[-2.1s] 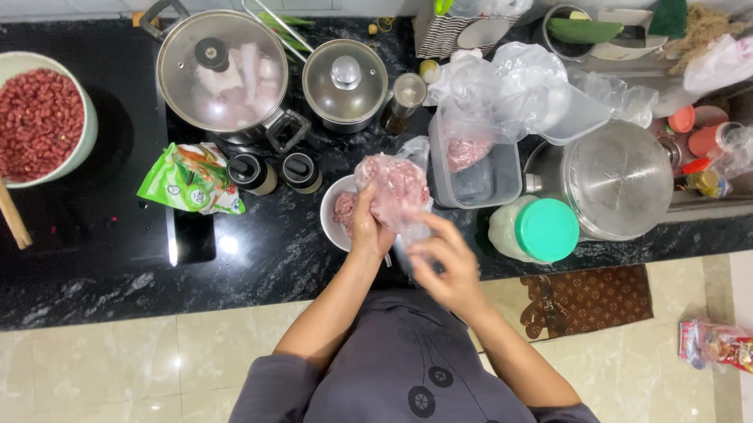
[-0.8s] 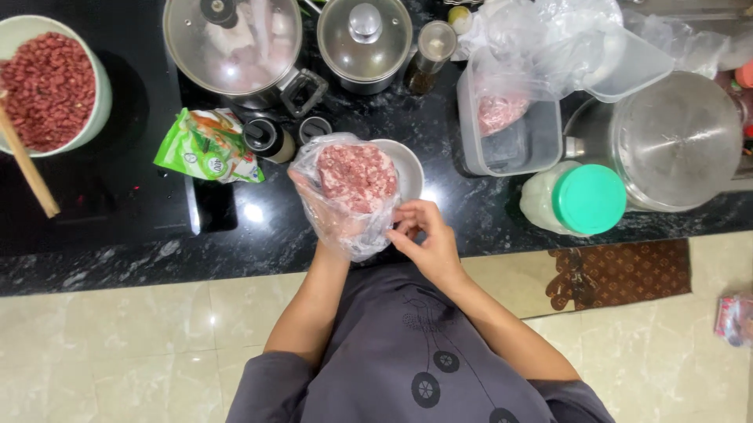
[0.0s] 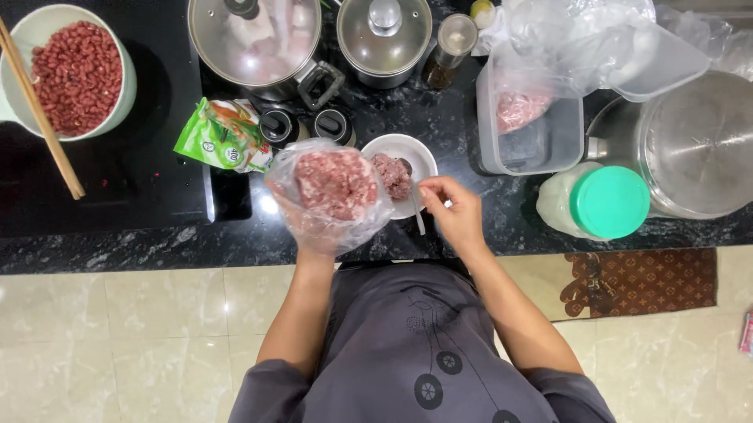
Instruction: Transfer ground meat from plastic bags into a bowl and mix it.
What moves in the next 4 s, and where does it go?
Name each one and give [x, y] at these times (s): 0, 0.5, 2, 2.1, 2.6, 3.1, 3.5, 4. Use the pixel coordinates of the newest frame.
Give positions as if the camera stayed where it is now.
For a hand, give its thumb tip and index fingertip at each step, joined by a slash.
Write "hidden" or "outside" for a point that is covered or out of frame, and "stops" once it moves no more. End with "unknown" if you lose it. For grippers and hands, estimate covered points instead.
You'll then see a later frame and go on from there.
clear plastic bag of ground meat: [331, 193] [326, 212] [346, 204] [344, 205] [341, 206] [341, 209] stops
metal spoon: [416, 204] [406, 191] [404, 216] [405, 215] [420, 213] [448, 201] [402, 225] [406, 218]
left hand: [265, 183]/[320, 150] [263, 197]/[317, 167] [359, 199]/[345, 173] [348, 193]/[345, 173] [312, 188]/[341, 176] [313, 189]/[338, 178] [309, 192]/[338, 182] [315, 191]/[343, 182]
right hand: [423, 193]/[420, 184] [406, 223]/[402, 214] [429, 210]/[414, 213] [431, 210]/[417, 212] [446, 210]/[431, 210] [470, 202]/[456, 201] [425, 231]/[412, 229] [427, 219]/[415, 215]

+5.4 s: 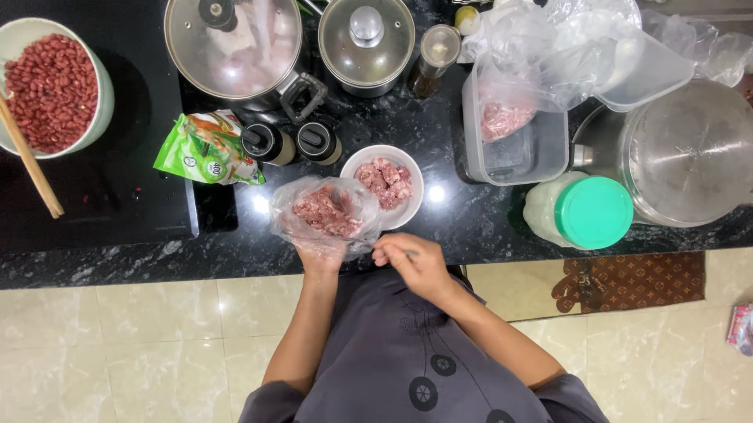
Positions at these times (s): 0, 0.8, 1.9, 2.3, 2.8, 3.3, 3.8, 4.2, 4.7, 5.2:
clear plastic bag of ground meat: [326, 215] [321, 212] [344, 206] [337, 204] [347, 211] [348, 211] [339, 212] [336, 213] [345, 215] [341, 212]
metal spoon: [371, 243] [437, 196] [377, 244] [388, 245] [379, 233] [384, 239] [448, 208] [424, 210] [385, 240] [397, 234]
left hand: [282, 207]/[310, 187] [281, 207]/[309, 187] [297, 196]/[324, 174] [293, 192]/[318, 172] [308, 190]/[332, 173] [341, 201]/[341, 179] [297, 197]/[328, 177] [292, 201]/[322, 181] [304, 201]/[339, 178] [300, 202]/[329, 180]
right hand: [389, 247]/[379, 246] [450, 204]/[439, 200] [391, 249]/[381, 249] [408, 250]/[398, 248] [403, 256]/[395, 241] [405, 240]/[390, 240] [470, 214]/[453, 208] [442, 227]/[435, 215] [400, 268]/[392, 251] [418, 231]/[403, 232]

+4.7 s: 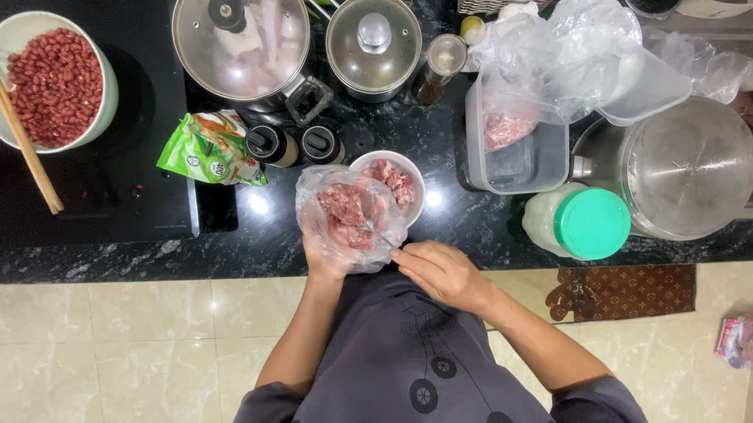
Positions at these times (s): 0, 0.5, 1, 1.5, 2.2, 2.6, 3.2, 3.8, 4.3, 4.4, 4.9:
clear plastic bag of ground meat: [348, 215] [345, 212] [335, 209] [354, 210] [352, 206] [338, 200] [360, 204] [325, 207] [338, 216] [344, 219] [359, 213]
metal spoon: [387, 241] [398, 236] [426, 216] [374, 257] [401, 241] [403, 245] [395, 240] [427, 200] [412, 226] [421, 229] [421, 229]
left hand: [308, 199]/[344, 178] [304, 200]/[334, 179] [289, 201]/[325, 176] [298, 196]/[346, 173] [300, 192]/[343, 170] [302, 192]/[333, 170] [316, 184]/[347, 167] [290, 191]/[315, 172] [304, 192]/[332, 170] [309, 192]/[337, 169] [319, 186]/[341, 163]
right hand: [402, 269]/[395, 252] [420, 234]/[405, 235] [443, 235]/[434, 222] [393, 281]/[386, 264] [417, 271]/[410, 259] [420, 264]/[409, 257] [410, 253]/[397, 250] [434, 228]/[430, 208] [410, 247]/[406, 218] [422, 236]/[419, 208] [414, 224]/[408, 185]

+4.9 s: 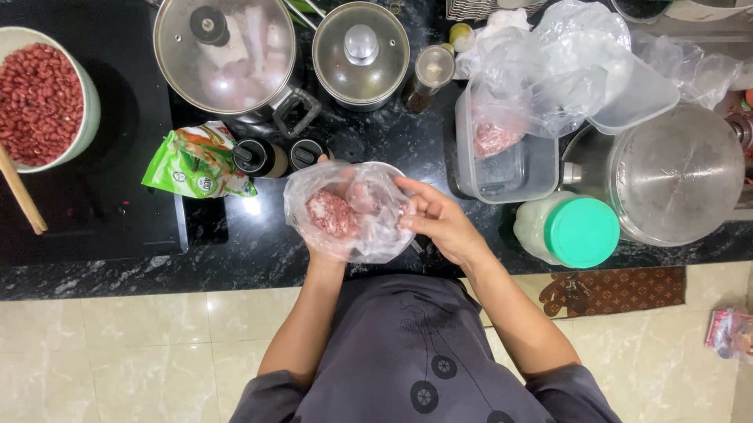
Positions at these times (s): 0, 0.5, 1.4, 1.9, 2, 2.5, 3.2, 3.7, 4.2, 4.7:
clear plastic bag of ground meat: [347, 211] [420, 192] [531, 170] stops
metal spoon: [415, 244] [415, 244] [415, 244] [365, 214] [372, 211] [349, 218] [367, 202] [380, 198] [368, 206] [369, 201]
left hand: [304, 185]/[327, 160] [365, 170]/[386, 159] [374, 153]/[385, 139] [335, 202]/[333, 182] [334, 201]/[333, 180] [337, 200]/[338, 180] [337, 201]/[339, 179] [334, 197]/[337, 178] [334, 198]/[338, 178] [338, 210]/[331, 181]
right hand: [403, 222]/[396, 182] [509, 178]/[512, 156] [654, 163]/[659, 151] [386, 225]/[378, 211] [394, 214]/[388, 203] [380, 213]/[376, 208] [391, 198]/[387, 191] [401, 193]/[391, 190] [386, 202]/[381, 195] [389, 198]/[380, 193]

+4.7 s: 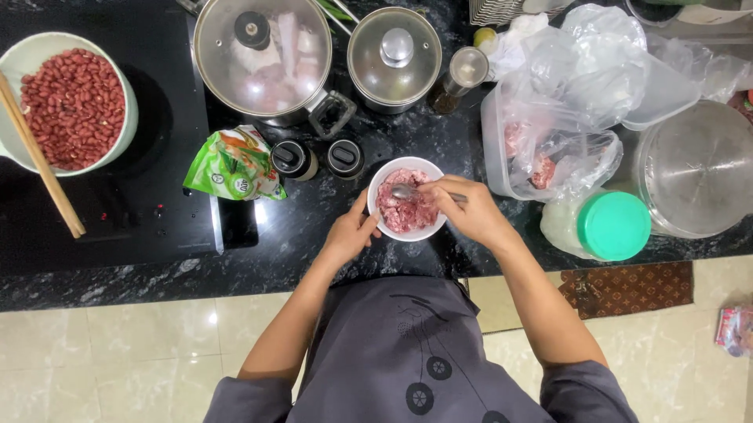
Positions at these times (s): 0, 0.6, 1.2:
right hand: [430, 194]/[420, 190] [423, 220]/[413, 205] [441, 186]/[433, 187]

